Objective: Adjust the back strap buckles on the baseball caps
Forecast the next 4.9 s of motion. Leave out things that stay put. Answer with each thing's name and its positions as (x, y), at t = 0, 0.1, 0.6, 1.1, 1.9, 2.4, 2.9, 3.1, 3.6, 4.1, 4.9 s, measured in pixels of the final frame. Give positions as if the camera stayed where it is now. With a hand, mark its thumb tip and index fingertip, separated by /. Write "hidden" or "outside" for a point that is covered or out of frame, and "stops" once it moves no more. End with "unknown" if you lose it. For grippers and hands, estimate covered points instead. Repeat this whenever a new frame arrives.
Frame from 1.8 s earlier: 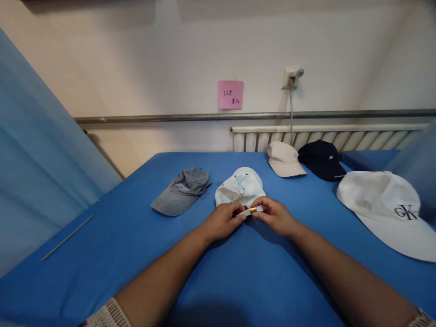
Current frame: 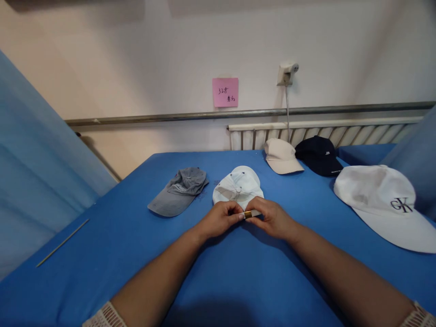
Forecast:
left hand: (247, 217)/(241, 220) (248, 217)/(242, 220) (246, 217)/(242, 214) (249, 219)/(244, 208) (245, 210)/(240, 202) (246, 205)/(241, 203) (249, 211)/(244, 208) (248, 210)/(242, 207) (248, 207)/(243, 209) (248, 209)/(241, 210) (249, 211)/(241, 212)
right hand: (249, 220)/(247, 216) (248, 221)/(246, 217) (248, 220)/(246, 216) (247, 225)/(241, 215) (249, 207)/(251, 208) (249, 204)/(252, 205) (249, 203)/(248, 207) (247, 205)/(247, 208) (247, 206)/(248, 210) (245, 207)/(247, 210) (246, 203)/(249, 209)

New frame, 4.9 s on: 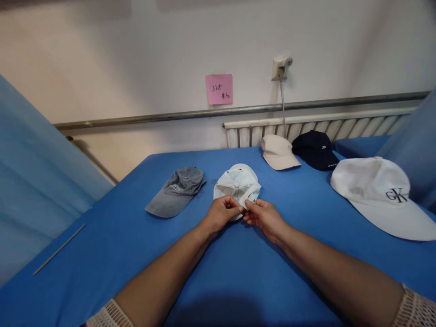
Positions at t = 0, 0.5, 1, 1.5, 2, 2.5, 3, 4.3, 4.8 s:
white baseball cap with small navy logo: (237, 185) (238, 185) (238, 185) (237, 185) (236, 184) (234, 184) (247, 180) (247, 186) (247, 185)
left hand: (246, 209)/(239, 210) (247, 210)/(242, 212) (246, 209)/(240, 210) (243, 209)/(237, 210) (243, 206)/(236, 204) (235, 204)/(230, 202) (229, 197)/(229, 193) (237, 208)/(236, 209) (232, 197)/(228, 200)
right hand: (243, 201)/(246, 207) (243, 203)/(243, 207) (243, 201)/(244, 207) (239, 209)/(243, 208) (238, 212)/(245, 210) (254, 192)/(253, 194) (260, 191)/(262, 189) (258, 189)/(258, 187) (250, 201)/(247, 187)

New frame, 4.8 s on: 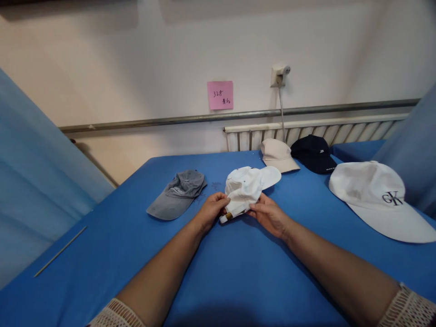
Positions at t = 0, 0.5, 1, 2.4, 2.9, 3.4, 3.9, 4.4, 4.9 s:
left hand: (233, 199)/(228, 203) (233, 198)/(228, 201) (234, 198)/(229, 201) (245, 210)/(244, 210) (245, 203)/(241, 208) (244, 211)/(238, 216) (244, 211)/(237, 215) (242, 210)/(239, 212) (245, 209)/(241, 208)
right hand: (251, 203)/(248, 190) (244, 211)/(245, 206) (247, 206)/(246, 207) (246, 207)/(252, 209) (247, 207)/(251, 207) (245, 210)/(252, 205) (245, 210)/(249, 205) stops

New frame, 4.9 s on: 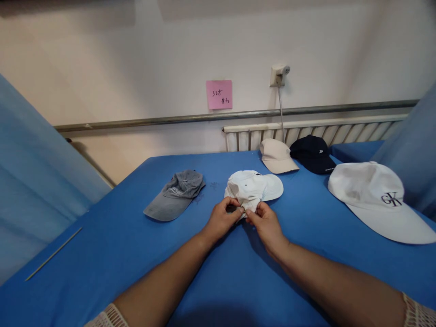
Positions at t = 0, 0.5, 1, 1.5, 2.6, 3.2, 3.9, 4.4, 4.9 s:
white baseball cap with small navy logo: (250, 189) (251, 188) (252, 189) (255, 189) (238, 192) (237, 197) (236, 209) (243, 225) (242, 226)
left hand: (244, 210)/(240, 209) (241, 214)/(244, 208) (236, 210)/(243, 207) (243, 217)/(248, 214) (210, 190)/(215, 185) (214, 189)/(213, 187) (219, 194)/(214, 196) (242, 213)/(238, 212) (244, 217)/(243, 200)
right hand: (245, 209)/(247, 205) (248, 204)/(250, 203) (252, 201)/(250, 218) (250, 204)/(251, 205) (254, 211)/(251, 202) (256, 202)/(260, 192) (251, 212)/(247, 211) (243, 217)/(237, 210) (254, 201)/(254, 201)

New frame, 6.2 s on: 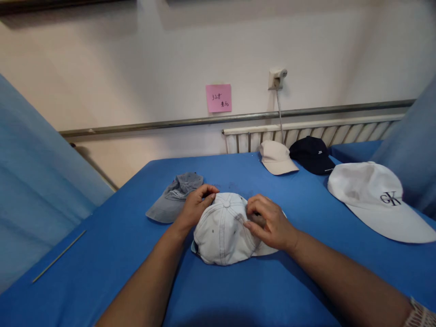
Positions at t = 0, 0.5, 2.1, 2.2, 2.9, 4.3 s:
white baseball cap with small navy logo: (230, 230) (231, 230) hidden (269, 210) (323, 195) (321, 200)
left hand: (216, 195)/(218, 194) (216, 195)/(215, 193) (219, 195)/(217, 191) (220, 195)/(218, 192) (229, 206)/(229, 206) (222, 208)/(226, 206)
right hand: (249, 221)/(250, 219) (249, 211)/(249, 207) unknown

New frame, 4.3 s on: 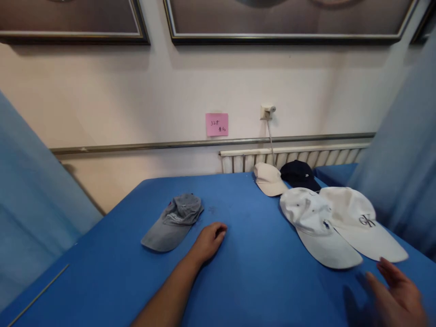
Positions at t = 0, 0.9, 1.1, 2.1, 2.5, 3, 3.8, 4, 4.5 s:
gray baseball cap: (174, 221) (213, 220) (222, 219) (234, 227) (236, 220) (226, 209) (235, 219) (233, 215) (232, 210)
left hand: (224, 233)/(228, 231) (230, 224)/(233, 222) (239, 225)/(244, 219) (222, 225)/(222, 223) (240, 257)/(244, 233) (216, 223)/(221, 212) (221, 222)/(219, 228) (217, 217)/(217, 213) (238, 240)/(242, 231)

